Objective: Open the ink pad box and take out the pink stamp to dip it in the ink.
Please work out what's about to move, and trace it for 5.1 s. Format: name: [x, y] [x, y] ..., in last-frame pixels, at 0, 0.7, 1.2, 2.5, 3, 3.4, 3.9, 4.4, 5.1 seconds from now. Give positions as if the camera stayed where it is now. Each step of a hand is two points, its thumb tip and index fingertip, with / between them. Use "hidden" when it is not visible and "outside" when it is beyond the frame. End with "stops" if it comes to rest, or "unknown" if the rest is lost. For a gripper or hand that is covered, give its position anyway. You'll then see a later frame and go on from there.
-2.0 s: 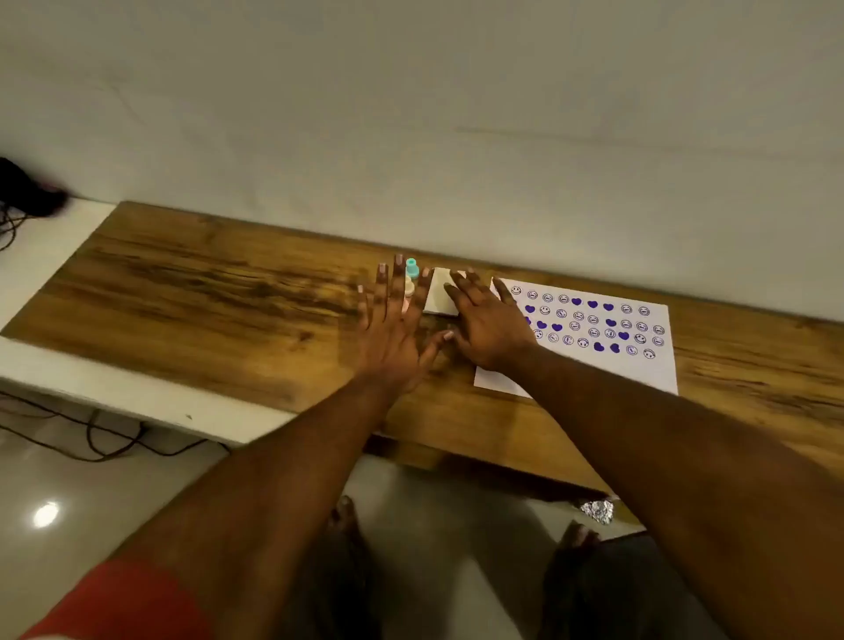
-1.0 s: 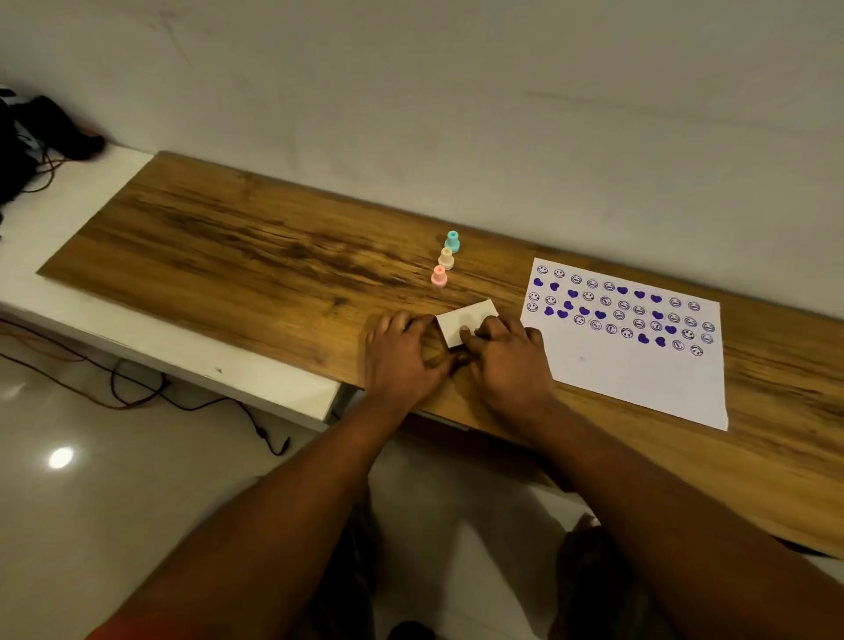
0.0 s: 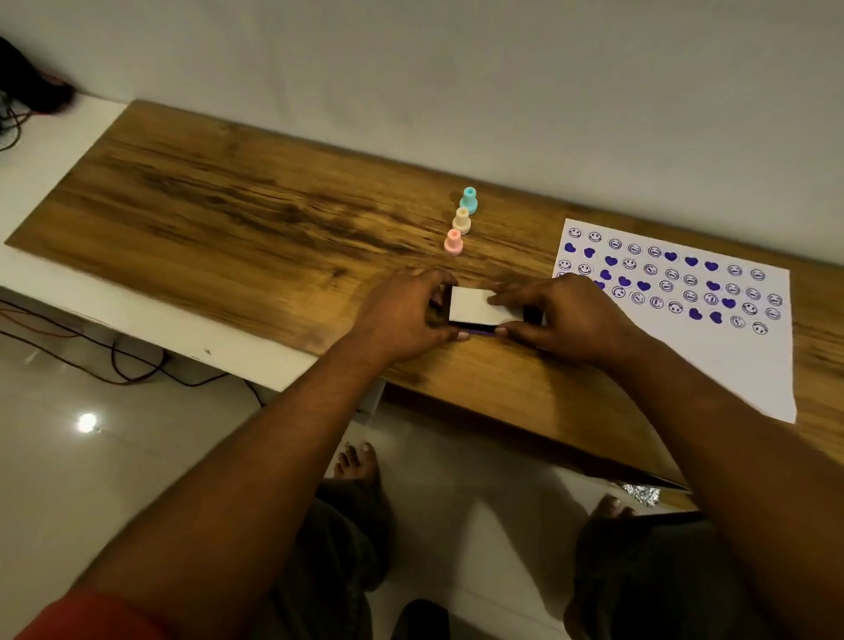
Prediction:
pink stamp: [454, 241] [454, 241] [454, 241] [449, 244] [410, 283] [415, 286] [419, 280] [473, 297] [466, 316]
left hand: [465, 335]/[455, 282] [463, 345]/[449, 289] [462, 345]/[445, 292] [402, 300]/[392, 279] [411, 301]/[398, 271] [411, 304]/[406, 281] [419, 300]/[413, 277] [426, 310]/[418, 282] [463, 343]/[453, 281]
right hand: [502, 328]/[490, 293] [508, 267]/[500, 265] [502, 263]/[495, 249] [450, 246]/[442, 219] [403, 277]/[396, 257] [413, 283]/[408, 269] [417, 279]/[412, 263] [471, 302]/[469, 282] [466, 318]/[465, 309]

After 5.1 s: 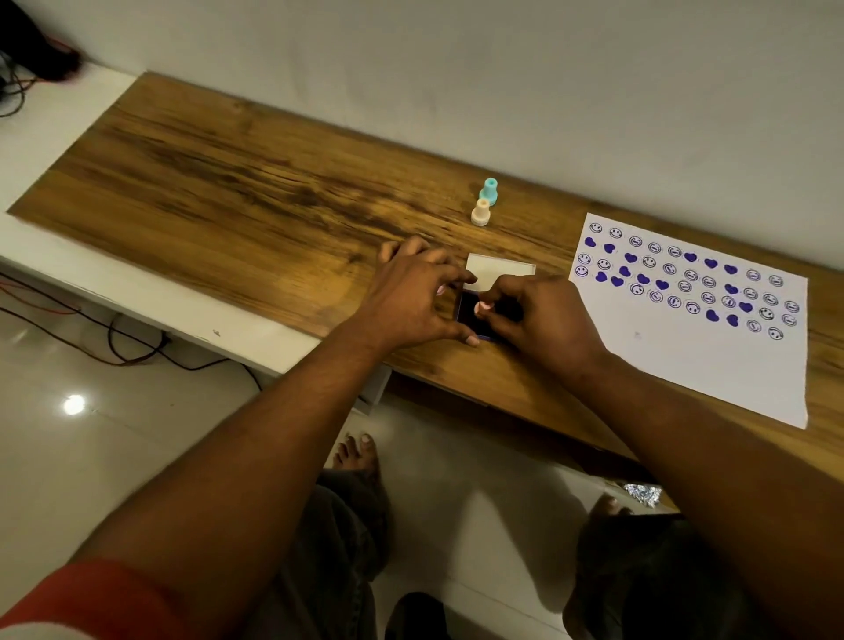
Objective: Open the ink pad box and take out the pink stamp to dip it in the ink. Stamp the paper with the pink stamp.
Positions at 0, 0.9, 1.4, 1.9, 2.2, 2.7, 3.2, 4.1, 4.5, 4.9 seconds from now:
pink stamp: [483, 309] [747, 302] [813, 336] [810, 339] [801, 336] [801, 336] outside [704, 245] [487, 259] [433, 275]
left hand: [480, 335]/[471, 272] [628, 360]/[612, 291] [714, 444]/[722, 364] [712, 437]/[711, 366] [709, 437]/[710, 366] [711, 437]/[712, 366] [717, 437]/[712, 367] [605, 301]/[586, 254] [442, 312]/[428, 269] [432, 299]/[423, 272]
right hand: [485, 310]/[483, 301] [744, 307]/[761, 294] [815, 340]/[826, 324] [815, 340]/[826, 325] [809, 340]/[821, 323] [808, 339]/[820, 321] outside [711, 244]/[719, 239] [484, 262]/[493, 243] [431, 274]/[431, 264]

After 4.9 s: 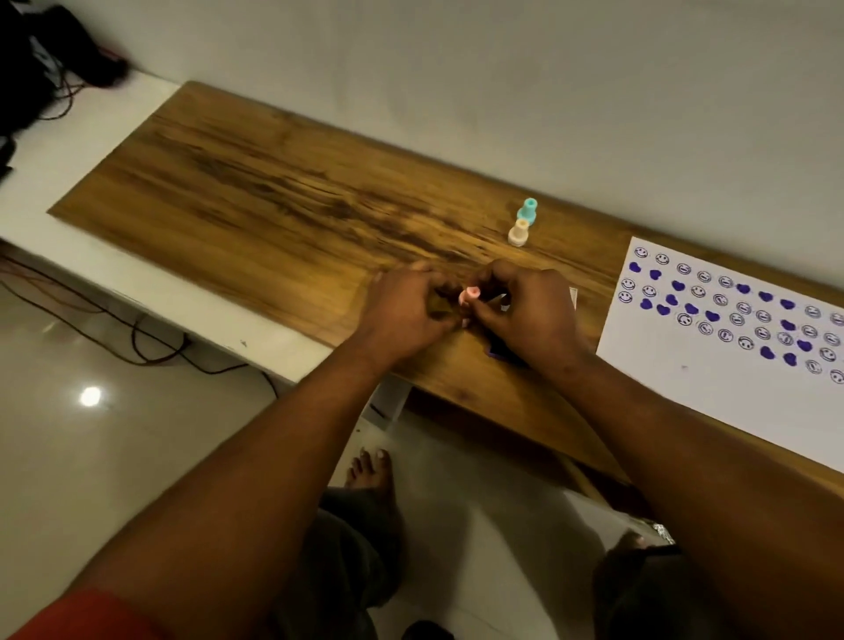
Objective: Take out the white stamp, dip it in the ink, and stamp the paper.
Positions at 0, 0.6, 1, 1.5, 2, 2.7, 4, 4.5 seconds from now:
pink stamp: [470, 296] [470, 298] [468, 297] [444, 282] stops
white stamp: [520, 232] [520, 232] [520, 232] [520, 232] [518, 234] [474, 308] [487, 296] [527, 318]
left hand: [466, 320]/[458, 291] [464, 315]/[456, 283] [466, 315]/[458, 285] [453, 292]/[439, 271] [450, 304]/[428, 247] [448, 284]/[446, 259] [482, 331]/[477, 308] [481, 334]/[476, 306]
right hand: [469, 295]/[469, 284] [472, 302]/[466, 287] [470, 299]/[465, 287] [501, 246]/[513, 219] [517, 234]/[521, 209] [472, 308]/[469, 288] [493, 301]/[492, 281] [531, 326]/[527, 300]

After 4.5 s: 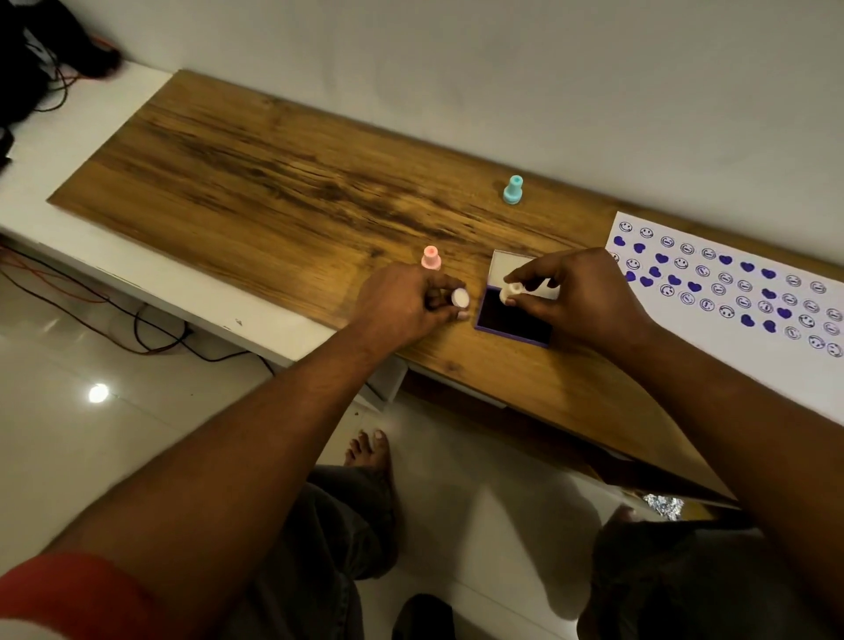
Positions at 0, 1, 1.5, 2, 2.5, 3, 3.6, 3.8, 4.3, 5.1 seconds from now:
white stamp: [512, 292] [510, 301] [781, 278] [662, 271] [626, 275] [619, 281] [616, 280] [621, 275] [674, 234] [465, 288]
left hand: [467, 308]/[462, 282] [489, 292]/[493, 259] [620, 330]/[635, 302] [638, 377]/[640, 335] [619, 374]/[638, 332] [617, 375]/[639, 331] [619, 376]/[636, 335] [617, 375]/[639, 332] [603, 330]/[608, 306] [461, 317]/[447, 282]
right hand: [514, 298]/[510, 273] [512, 300]/[509, 276] [770, 288]/[788, 269] [652, 277]/[656, 253] [621, 279]/[627, 262] [612, 281]/[615, 263] [613, 276]/[617, 262] [614, 278]/[621, 263] [678, 230]/[681, 230] [467, 290]/[464, 271]

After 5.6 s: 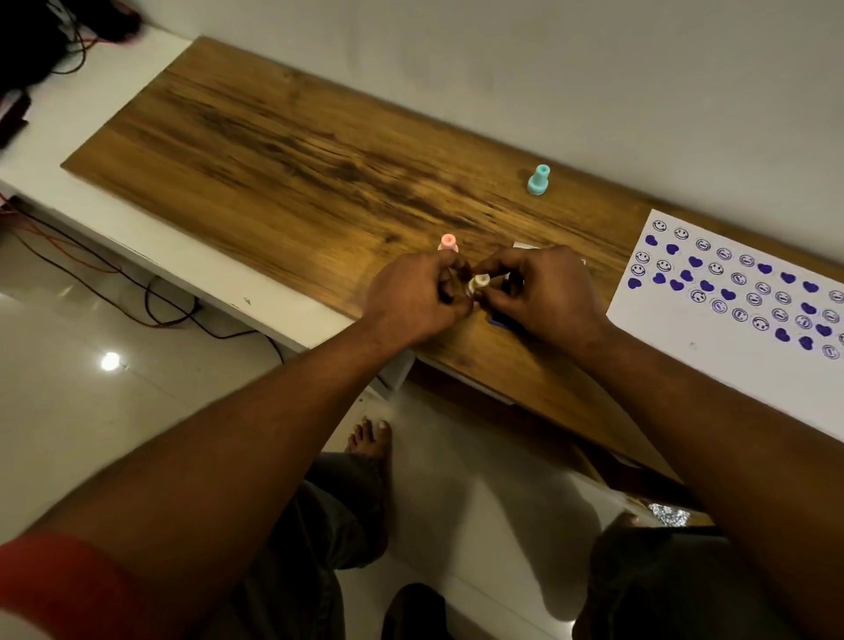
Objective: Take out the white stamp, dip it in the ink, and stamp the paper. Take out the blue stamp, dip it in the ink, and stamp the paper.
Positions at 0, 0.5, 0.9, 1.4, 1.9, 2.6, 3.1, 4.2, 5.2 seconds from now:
white stamp: [477, 284] [478, 283] [476, 284] [464, 265] stops
blue stamp: [538, 179] [538, 179] [538, 179] [538, 179] [538, 179] [501, 219] [525, 220] [532, 296] [601, 250]
blue stamp cap: hidden hidden hidden hidden hidden hidden hidden [495, 313] [516, 327]
left hand: [474, 299]/[467, 269] [476, 299]/[469, 268] [475, 302]/[471, 273] [456, 297]/[435, 262] [454, 295]/[432, 264] [434, 272]/[427, 247] [510, 229]/[483, 188] [502, 325]/[503, 290] [524, 341]/[522, 305]
right hand: [480, 291]/[475, 270] [481, 291]/[476, 269] [477, 290]/[475, 270] [456, 269]/[466, 230] [481, 220]/[506, 185] [500, 221]/[485, 203] [520, 221]/[528, 200] [536, 299]/[533, 275] [602, 261]/[612, 235]

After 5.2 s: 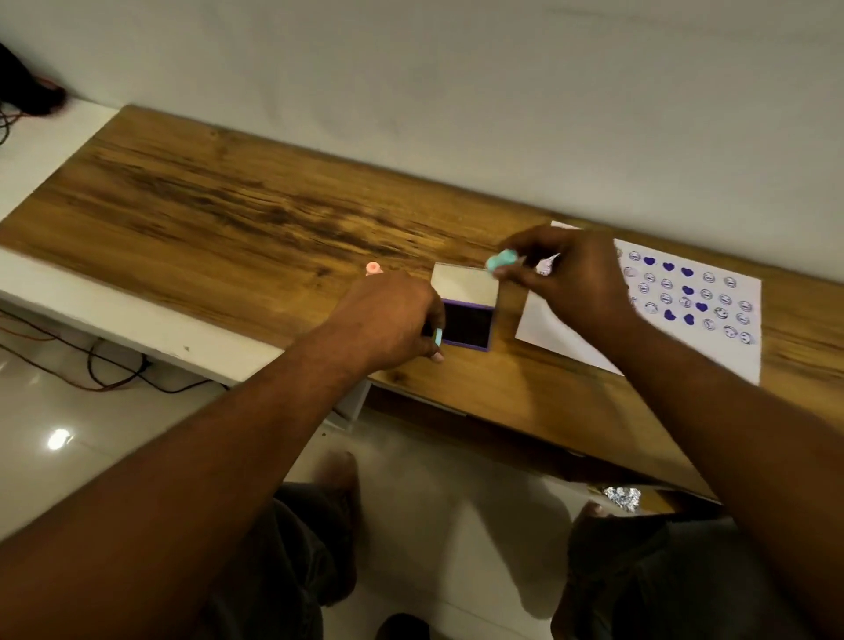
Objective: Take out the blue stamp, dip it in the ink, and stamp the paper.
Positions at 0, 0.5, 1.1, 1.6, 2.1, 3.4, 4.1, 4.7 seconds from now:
blue stamp: [501, 261] [583, 279] [566, 282] [563, 285] [563, 285] [559, 262] [527, 265] [421, 300]
blue stamp cap: [438, 338] [562, 362] [549, 377] [548, 376] [550, 378] [544, 266] [514, 268] [415, 308]
left hand: [446, 349]/[441, 318] [571, 380]/[570, 345] [559, 391]/[559, 358] [556, 390]/[554, 357] [558, 392]/[556, 360] [558, 277]/[542, 254] [529, 277]/[515, 257] [390, 278]/[385, 257]
right hand: [497, 270]/[504, 247] [585, 285]/[588, 262] [565, 286]/[571, 268] [561, 287]/[567, 272] [564, 282]/[569, 267] [562, 263]/[571, 251] [529, 264]/[528, 259] [417, 304]/[426, 284]

